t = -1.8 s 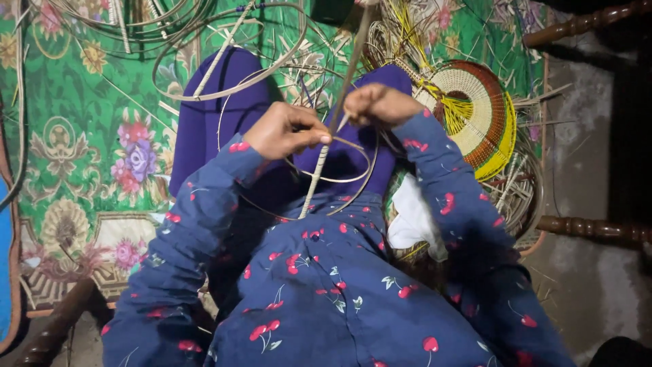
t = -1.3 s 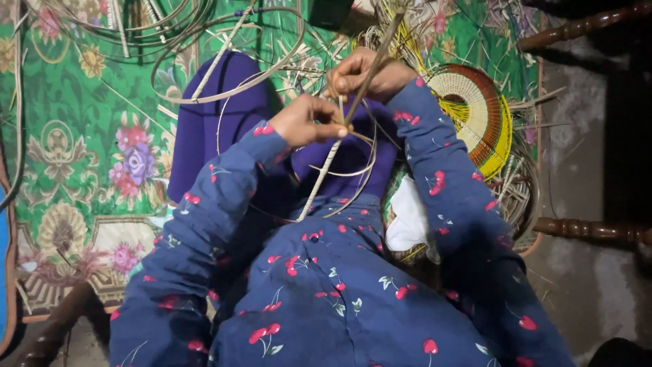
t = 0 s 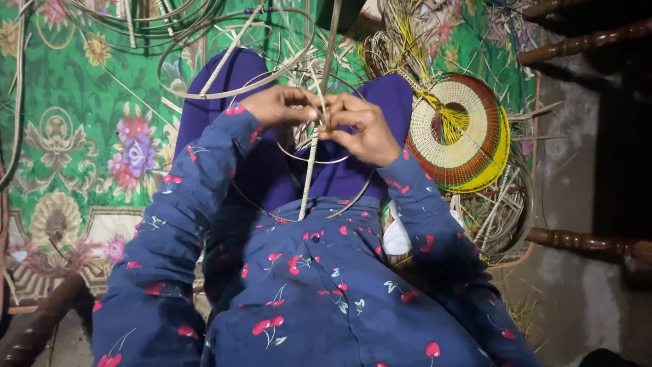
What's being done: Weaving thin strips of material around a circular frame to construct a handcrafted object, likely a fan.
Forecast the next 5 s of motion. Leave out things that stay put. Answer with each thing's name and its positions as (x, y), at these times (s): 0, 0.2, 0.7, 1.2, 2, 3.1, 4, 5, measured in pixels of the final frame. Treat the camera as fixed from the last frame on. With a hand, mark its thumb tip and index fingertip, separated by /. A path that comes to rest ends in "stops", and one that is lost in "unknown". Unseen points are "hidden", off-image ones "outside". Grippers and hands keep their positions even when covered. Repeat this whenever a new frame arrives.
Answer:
thin pale weaving strip: (320, 97) (316, 113) (390, 97) (367, 144) (392, 118) (355, 108) (376, 79) (376, 95)
left hand: (314, 114)/(318, 111) (315, 119)/(315, 111) (306, 114)/(298, 112) (314, 115)/(307, 114) (323, 122)/(318, 121) (314, 114)/(308, 117) (313, 127)/(310, 121) (316, 133)/(319, 115)
right hand: (318, 133)/(331, 133) (321, 142)/(326, 142) (417, 93)/(411, 93) (314, 136)/(325, 119) (362, 111)/(364, 111) (317, 140)/(320, 121) (408, 62)/(409, 58) (342, 100)/(344, 100)

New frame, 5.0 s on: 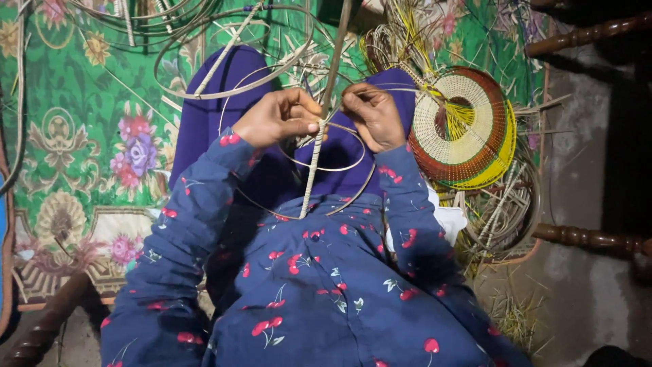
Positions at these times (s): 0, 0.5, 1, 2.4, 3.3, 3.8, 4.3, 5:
cane hoop fan frame with wrapped stick: (317, 150) (317, 146) (311, 145) (305, 145) (317, 147) (312, 146) (321, 161) (317, 145)
thin pale weaving strip: (377, 90) (358, 108) (357, 102) (301, 114) (400, 48) (333, 104) (316, 102) (287, 108)
left hand: (316, 130)/(319, 112) (318, 130)/(323, 122) (313, 123)/(316, 119) (298, 112)/(299, 115) (317, 121)/(321, 123) (319, 124)/(317, 120) (327, 143)/(334, 129) (322, 124)/(318, 117)
right hand: (343, 96)/(345, 96) (317, 116)/(317, 118) (353, 108)/(349, 107) (300, 124)/(288, 123) (407, 50)/(404, 45) (331, 108)/(330, 94) (325, 105)/(324, 98) (304, 117)/(307, 102)

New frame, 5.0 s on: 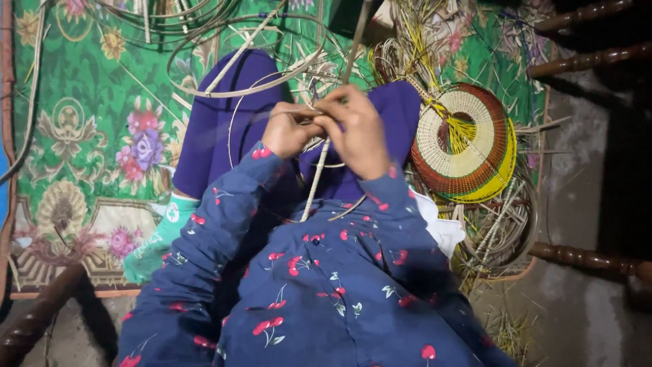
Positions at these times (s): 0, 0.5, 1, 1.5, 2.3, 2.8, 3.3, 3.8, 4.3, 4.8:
cane hoop fan frame with wrapped stick: (325, 149) (316, 152) (310, 147) (330, 165) (328, 149) (321, 156) (323, 165) (342, 171) (332, 157) (324, 150)
thin pale weaving strip: (301, 110) (359, 95) (353, 92) (325, 105) (332, 104) (364, 91) (366, 97) (356, 104) (335, 100) (325, 97)
left hand: (330, 129)/(327, 122) (318, 134)/(328, 125) (319, 113)/(320, 117) (340, 138)/(347, 136) (335, 123)/(336, 119) (329, 118)/(331, 117) (337, 127)/(341, 127) (364, 142)/(364, 140) (341, 119)/(342, 114) (335, 111)/(339, 101)
right hand: (316, 120)/(320, 106) (379, 76)/(376, 76) (335, 111)/(334, 92) (326, 106)/(328, 99) (340, 105)/(338, 100) (353, 101)/(350, 85) (354, 101)/(354, 103) (364, 92)/(353, 84) (336, 104)/(335, 96) (346, 91)/(341, 89)

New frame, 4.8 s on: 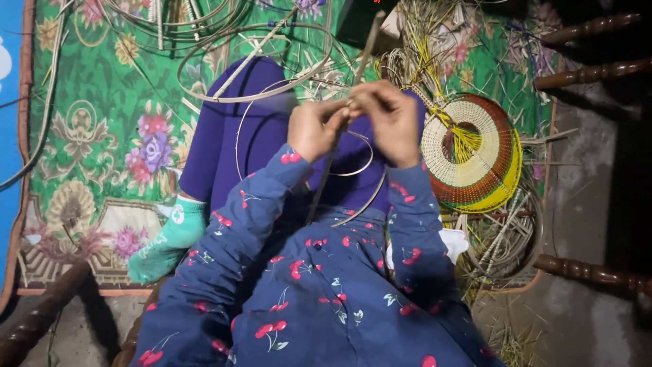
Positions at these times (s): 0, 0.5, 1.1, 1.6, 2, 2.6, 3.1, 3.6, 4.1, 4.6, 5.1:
cane hoop fan frame with wrapped stick: (332, 154) (331, 157) (327, 157) (346, 170) (342, 161) (338, 160) (343, 168) (340, 158) (333, 155) (320, 154) (352, 155)
thin pale weaving strip: (336, 102) (378, 85) (373, 91) (362, 97) (353, 82) (412, 80) (386, 94) (364, 79) (380, 78) (395, 80) (434, 111)
left hand: (345, 116)/(349, 106) (345, 111)/(349, 110) (344, 111)/(345, 110) (366, 132)/(371, 130) (362, 115)/(363, 110) (359, 102)/(361, 107) (370, 119)/(373, 122) (363, 101)/(367, 97) (354, 92)/(353, 93) (335, 82)/(334, 78) (373, 86)/(375, 80)
right hand: (357, 97)/(352, 94) (378, 85)/(374, 75) (357, 100)/(358, 90) (365, 86)/(363, 78) (413, 72)/(421, 61) (403, 78)/(397, 68) (390, 83)/(390, 75) (398, 64)/(397, 55) (411, 65)/(402, 61) (378, 101)/(370, 88) (422, 114)/(423, 95)

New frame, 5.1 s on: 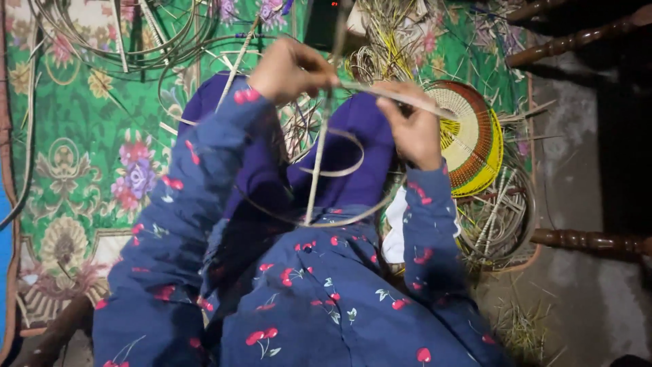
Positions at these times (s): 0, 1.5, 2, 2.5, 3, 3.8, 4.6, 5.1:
cane hoop fan frame with wrapped stick: (321, 151) (251, 152) (310, 158) (324, 154) (320, 160) (309, 155) stops
cane hoop fan frame with wrapped stick: (236, 66) (244, 87) (323, 160) (318, 151) (318, 161) (315, 157) (315, 159) (312, 162)
thin pale weaving strip: (392, 97) (132, 99) (237, 89) (250, 105) (255, 115) (237, 102) (246, 100) (244, 104)
left hand: (331, 80)/(331, 74) (121, 127)/(126, 133) (224, 142)/(222, 148) (246, 157)/(246, 163) (248, 165)/(245, 172) (227, 148)/(223, 157) (234, 153)/(230, 162) (239, 161)/(236, 164)
right hand: (382, 101)/(379, 82) (316, 115)/(310, 97) (377, 108)/(376, 94) (398, 150)/(408, 132) (387, 160)/(393, 146) (390, 163)/(398, 148) (390, 164)/(398, 152) (384, 170)/(389, 158)

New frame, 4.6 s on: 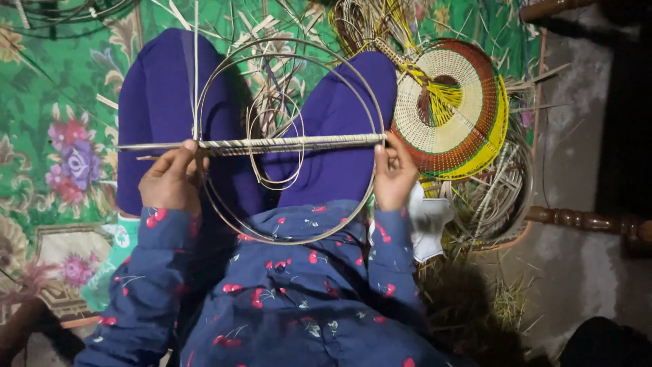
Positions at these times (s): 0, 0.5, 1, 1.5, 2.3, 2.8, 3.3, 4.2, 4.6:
cane hoop fan frame with wrapped stick: (289, 141) (287, 142) (287, 143) (282, 137) (286, 136) stops
cane hoop fan frame with wrapped stick: (290, 148) (288, 147) (289, 145) (284, 144) (286, 142) (288, 136) stops
left hand: (189, 143)/(185, 154) (198, 150)/(194, 152) (191, 145)/(194, 152) (188, 136)/(187, 144) (192, 136)/(190, 144) (200, 133)/(197, 140) (193, 134)/(188, 142) (195, 129)/(192, 136) (193, 135)/(195, 137)
right hand: (379, 148)/(389, 134) (372, 150)/(377, 138) (370, 151)/(376, 138) (372, 143)/(377, 132) (370, 144)/(374, 133) (371, 143)/(375, 132) (370, 142)/(375, 132) (376, 132)/(380, 121) (375, 138)/(376, 129)

